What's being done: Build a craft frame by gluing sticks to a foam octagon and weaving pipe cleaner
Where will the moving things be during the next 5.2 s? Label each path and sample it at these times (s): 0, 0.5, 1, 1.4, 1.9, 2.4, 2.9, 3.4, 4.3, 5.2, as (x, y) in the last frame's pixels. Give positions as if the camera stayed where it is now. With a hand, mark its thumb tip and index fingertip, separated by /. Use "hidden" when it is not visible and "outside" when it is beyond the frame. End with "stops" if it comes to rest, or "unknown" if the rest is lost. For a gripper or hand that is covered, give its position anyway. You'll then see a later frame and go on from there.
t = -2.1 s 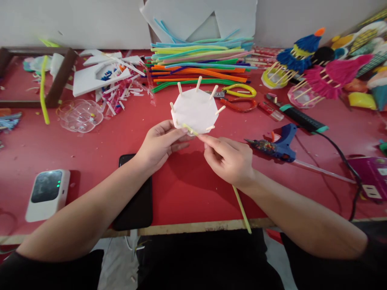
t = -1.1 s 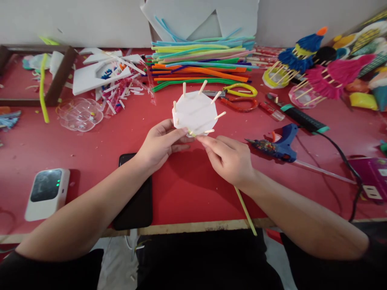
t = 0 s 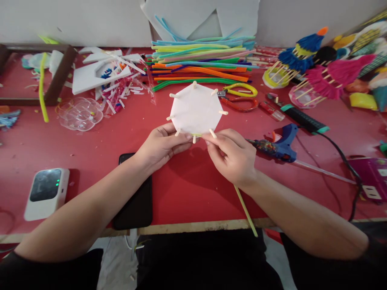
left hand: (194, 135)/(192, 128) (192, 132)/(191, 133) (190, 133)/(189, 130) (191, 134)/(194, 132) (189, 137)/(194, 129) (189, 138)/(195, 129) (187, 139)/(190, 130) (190, 142)/(193, 133) (195, 139)/(197, 132) (200, 142)/(196, 132)
right hand: (213, 142)/(199, 139) (215, 143)/(199, 140) (211, 142)/(195, 139) (212, 142)/(197, 140) (207, 142)/(197, 143) (207, 143)/(197, 142) (210, 143)/(196, 138) (212, 143)/(195, 135) (203, 144)/(196, 138) (210, 140)/(197, 139)

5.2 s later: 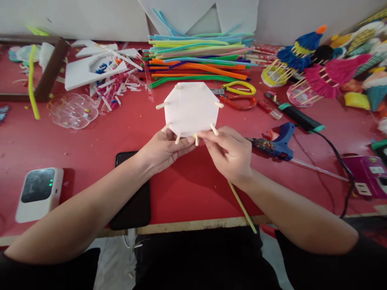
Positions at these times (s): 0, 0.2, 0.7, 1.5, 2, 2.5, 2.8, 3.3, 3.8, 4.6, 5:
left hand: (199, 141)/(195, 130) (202, 143)/(197, 131) (206, 144)/(204, 133) (202, 141)/(198, 130) (201, 142)/(195, 131) (201, 140)/(196, 132) (203, 144)/(199, 131) (203, 143)/(197, 135) (204, 145)/(200, 134) (201, 138)/(197, 131) (199, 136)/(195, 130)
right hand: (209, 139)/(196, 138) (207, 142)/(197, 137) (199, 144)/(198, 141) (202, 141)/(198, 136) (205, 141)/(195, 138) (205, 141)/(199, 140) (205, 140)/(200, 140) (206, 140)/(201, 142) (207, 142)/(203, 147) (204, 141)/(201, 141) (203, 142)/(199, 141)

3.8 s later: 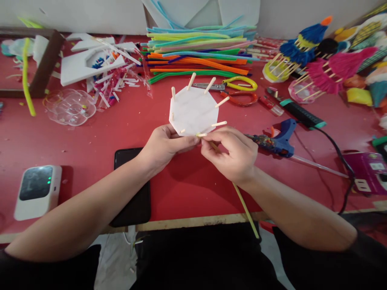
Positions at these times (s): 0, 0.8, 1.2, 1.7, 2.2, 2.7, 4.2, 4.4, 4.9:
white foam octagon with sticks: (194, 110) (192, 104) (191, 102) (195, 104) (195, 103) (195, 107) (181, 103) stops
yellow-green pipe cleaner: (234, 184) (231, 183) (225, 181) (216, 189) (217, 188) (219, 188) (227, 183) (227, 185) (226, 187)
left hand: (204, 142)/(200, 130) (200, 135)/(197, 128) (198, 133)/(195, 126) (203, 135)/(196, 124) (199, 135)/(194, 124) (198, 135)/(194, 126) (180, 123)/(180, 116) (183, 124)/(183, 119) (180, 125)/(182, 120)
right hand: (207, 138)/(203, 144) (203, 138)/(201, 137) (203, 139)/(199, 137) (200, 144)/(195, 143) (204, 142)/(197, 140) (210, 138)/(193, 134) (204, 131)/(197, 128) (200, 134)/(194, 131) (199, 138)/(198, 135)

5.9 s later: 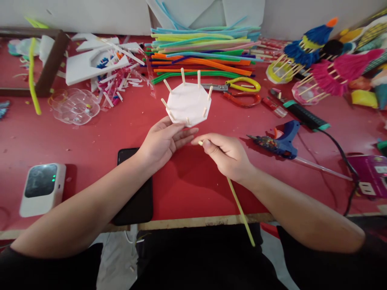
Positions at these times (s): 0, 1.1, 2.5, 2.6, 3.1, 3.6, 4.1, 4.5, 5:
white foam octagon with sticks: (188, 104) (187, 98) (189, 103) (190, 106) (190, 119) (188, 110) (182, 92) (183, 92) (185, 97)
yellow-green pipe cleaner: (233, 190) (234, 190) (236, 183) (236, 183) (240, 187) (240, 189) (243, 192) (242, 190) (233, 189)
left hand: (186, 124)/(186, 121) (188, 122)/(185, 117) (184, 124)/(185, 120) (182, 124)/(183, 121) (169, 119)/(174, 119) (170, 114)/(170, 123) (180, 115)/(177, 117) (185, 113)/(181, 116) (186, 115)/(185, 117)
right hand: (200, 143)/(191, 147) (199, 137)/(198, 145) (206, 129)/(202, 141) (207, 129)/(202, 140) (200, 138)/(203, 147) (207, 134)/(207, 141) (205, 140)/(200, 143) (202, 142)/(193, 142) (199, 142)/(194, 139)

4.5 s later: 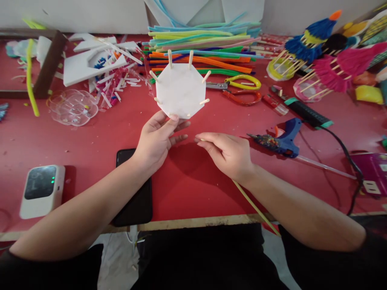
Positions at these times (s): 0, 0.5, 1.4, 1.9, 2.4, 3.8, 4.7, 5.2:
white foam octagon with sticks: (181, 91) (183, 96) (216, 141) (213, 112) (189, 102) (199, 106) (190, 98) (189, 100)
yellow-green pipe cleaner: (242, 191) (232, 190) hidden hidden (241, 189) (231, 186) (220, 179) (220, 179)
left hand: (183, 113)/(179, 116) (185, 115)/(183, 117) (192, 137)/(196, 125) (192, 131)/(192, 122) (186, 119)/(186, 122) (205, 137)/(197, 128) (195, 127)/(189, 123) (194, 127)/(188, 123)

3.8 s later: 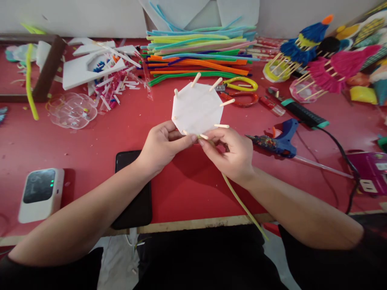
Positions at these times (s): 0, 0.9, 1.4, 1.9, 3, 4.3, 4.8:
white foam octagon with sticks: (197, 109) (188, 101) (188, 103) (177, 98) (179, 101) stops
yellow-green pipe cleaner: (230, 187) (219, 180) (219, 180) (212, 175) stops
blue hot glue gun: (279, 143) (279, 143) (276, 143) hidden (233, 139) (237, 136) (241, 133)
left hand: (204, 139)/(196, 130) (194, 129)/(188, 125) (192, 129)/(187, 125) (185, 124)/(180, 121) (188, 125)/(183, 120) stops
right hand: (202, 142)/(204, 145) (287, 111)/(279, 104) (284, 144)/(272, 129) unknown

